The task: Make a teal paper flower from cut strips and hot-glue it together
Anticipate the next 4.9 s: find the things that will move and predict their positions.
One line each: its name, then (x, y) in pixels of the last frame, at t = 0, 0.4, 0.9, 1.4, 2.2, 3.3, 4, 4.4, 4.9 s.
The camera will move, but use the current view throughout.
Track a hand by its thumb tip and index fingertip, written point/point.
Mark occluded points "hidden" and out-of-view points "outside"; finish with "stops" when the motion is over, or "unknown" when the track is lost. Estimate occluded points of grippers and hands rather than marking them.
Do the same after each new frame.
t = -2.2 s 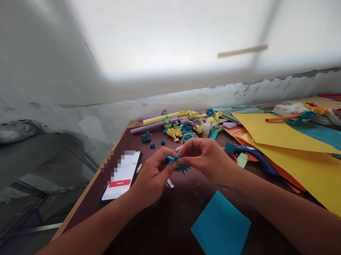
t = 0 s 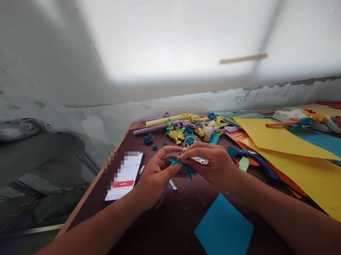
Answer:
teal folded paper flower: (181, 166) (181, 165) (183, 166) (183, 173) (178, 170) (185, 159) stops
left hand: (183, 162)/(183, 151) (184, 162)/(185, 149) (173, 155)/(183, 153) (179, 161)/(179, 162) (175, 155)/(177, 160) (173, 155)/(178, 158) (179, 155)/(179, 153) (179, 160)/(180, 157) (182, 165)/(179, 155)
right hand: (185, 161)/(178, 160) (184, 159)/(179, 158) (185, 161)/(184, 160) (186, 167)/(176, 160) (187, 166)/(185, 166) (186, 155)/(181, 140) (184, 155)/(181, 144) (183, 164)/(182, 158) (185, 164)/(184, 158)

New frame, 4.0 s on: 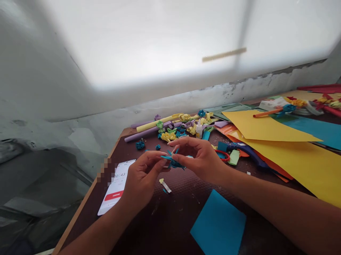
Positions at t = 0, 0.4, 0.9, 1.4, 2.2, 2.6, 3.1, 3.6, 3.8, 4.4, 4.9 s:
teal folded paper flower: (173, 161) (174, 166) (173, 163) (174, 165) (173, 166) (173, 166) (175, 176) (174, 183) (175, 183) (177, 178) (174, 176)
left hand: (167, 159)/(167, 156) (167, 163)/(168, 160) (171, 168)/(166, 159) (168, 170)/(169, 167) (168, 171)/(167, 169) (167, 172)/(168, 169) (161, 164)/(169, 173) (172, 174)/(170, 172) (174, 177)/(168, 174) (174, 175)/(172, 174) (171, 170)/(168, 172)
right hand: (171, 158)/(168, 147) (171, 167)/(170, 161) (173, 167)/(171, 161) (172, 170)/(174, 165) (173, 171)/(173, 168) (173, 171)/(172, 169) (172, 178)/(173, 173) (169, 179)/(174, 171) (168, 177)/(172, 171) (175, 180)/(174, 171) (176, 171)/(174, 169)

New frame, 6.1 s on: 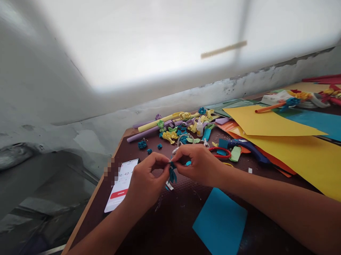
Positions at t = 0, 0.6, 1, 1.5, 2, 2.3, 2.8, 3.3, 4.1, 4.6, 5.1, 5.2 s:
teal folded paper flower: (173, 172) (172, 172) (171, 175) (165, 175) (168, 165) (170, 162) (171, 162) (172, 166) (174, 162) stops
left hand: (169, 165)/(169, 162) (170, 164)/(169, 160) (169, 160)/(170, 163) (165, 156)/(165, 160) (163, 157)/(164, 158) (165, 161)/(165, 159) (166, 161)/(169, 160) (161, 158)/(165, 158) (166, 166)/(167, 164) (166, 159)/(168, 158) stops
right hand: (176, 164)/(174, 163) (177, 165)/(171, 164) (174, 163)/(172, 166) (176, 167)/(170, 171) (174, 168)/(171, 171) (176, 159)/(169, 157) (175, 160)/(171, 159) (173, 157)/(165, 146) (172, 156)/(171, 149) (173, 151)/(174, 151) stops

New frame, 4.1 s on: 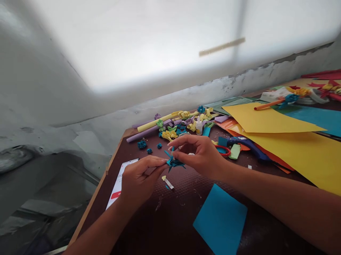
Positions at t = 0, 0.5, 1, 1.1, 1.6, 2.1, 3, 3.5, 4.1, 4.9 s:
teal folded paper flower: (173, 161) (174, 161) (173, 159) (173, 159) (176, 162) (175, 165) (174, 170) (173, 174) (167, 185) (169, 181)
left hand: (165, 165)/(166, 163) (166, 158)/(167, 157) (167, 160)/(166, 160) (167, 160)/(168, 159) (169, 166)/(173, 164) (170, 168)/(173, 163) (168, 169)/(174, 170) (168, 166)/(170, 170) (169, 169)/(167, 173) (174, 166)/(172, 172)
right hand: (171, 155)/(169, 148) (172, 150)/(173, 150) (172, 152)/(173, 149) (173, 153)/(173, 150) (174, 153)/(173, 153) (174, 156)/(172, 159) (173, 159)/(172, 161) (172, 160)/(167, 160) (167, 185)/(172, 172) (173, 177)/(166, 174)

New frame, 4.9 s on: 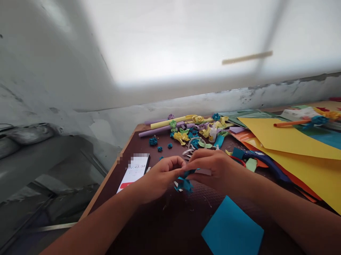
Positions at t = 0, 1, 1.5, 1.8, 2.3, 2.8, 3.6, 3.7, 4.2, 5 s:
teal folded paper flower: (184, 182) (182, 185) (185, 178) (182, 177) (183, 174) (181, 163) (181, 158) (181, 159) (191, 177) (191, 184)
left hand: (191, 168)/(187, 173) (191, 172)/(185, 174) (187, 164)/(182, 168) (185, 161)/(182, 166) (182, 157)/(182, 162) (184, 167)/(184, 153) (184, 158)/(181, 155) (185, 160)/(181, 155) (191, 169)/(188, 165) (190, 175)/(184, 169)
right hand: (188, 178)/(183, 174) (191, 181)/(191, 185) (190, 172)/(184, 173) (190, 171)/(180, 169) (190, 168)/(183, 163) (188, 162)/(184, 161) (188, 158)/(189, 160) (190, 157)/(191, 159) (189, 162)/(188, 162) (192, 180)/(191, 175)

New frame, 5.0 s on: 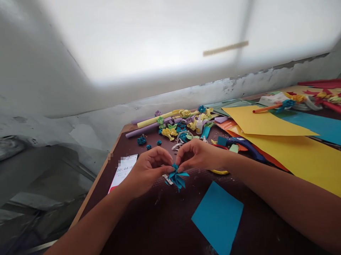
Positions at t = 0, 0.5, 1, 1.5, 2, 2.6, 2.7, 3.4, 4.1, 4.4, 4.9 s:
teal folded paper flower: (177, 176) (178, 177) (178, 175) (178, 174) (177, 177) (177, 171) (177, 169) (174, 166) (170, 172) (171, 170) (167, 163)
left hand: (176, 168)/(170, 163) (176, 170)/(177, 173) (175, 169)/(176, 169) (175, 169)/(176, 169) (175, 169)/(174, 170) (171, 167)/(175, 167) (170, 166)/(175, 166) (172, 162)/(172, 161) (171, 156)/(170, 160) (171, 154)/(169, 159) (166, 149)/(165, 156)
right hand: (178, 172)/(177, 168) (178, 168)/(178, 168) (174, 173)/(177, 167) (177, 169)/(177, 166) (176, 170)/(177, 168) (179, 166)/(176, 165) (180, 164)/(175, 163) (175, 161)/(173, 159) (172, 164)/(171, 165) (177, 163)/(170, 166) (175, 164)/(172, 164)

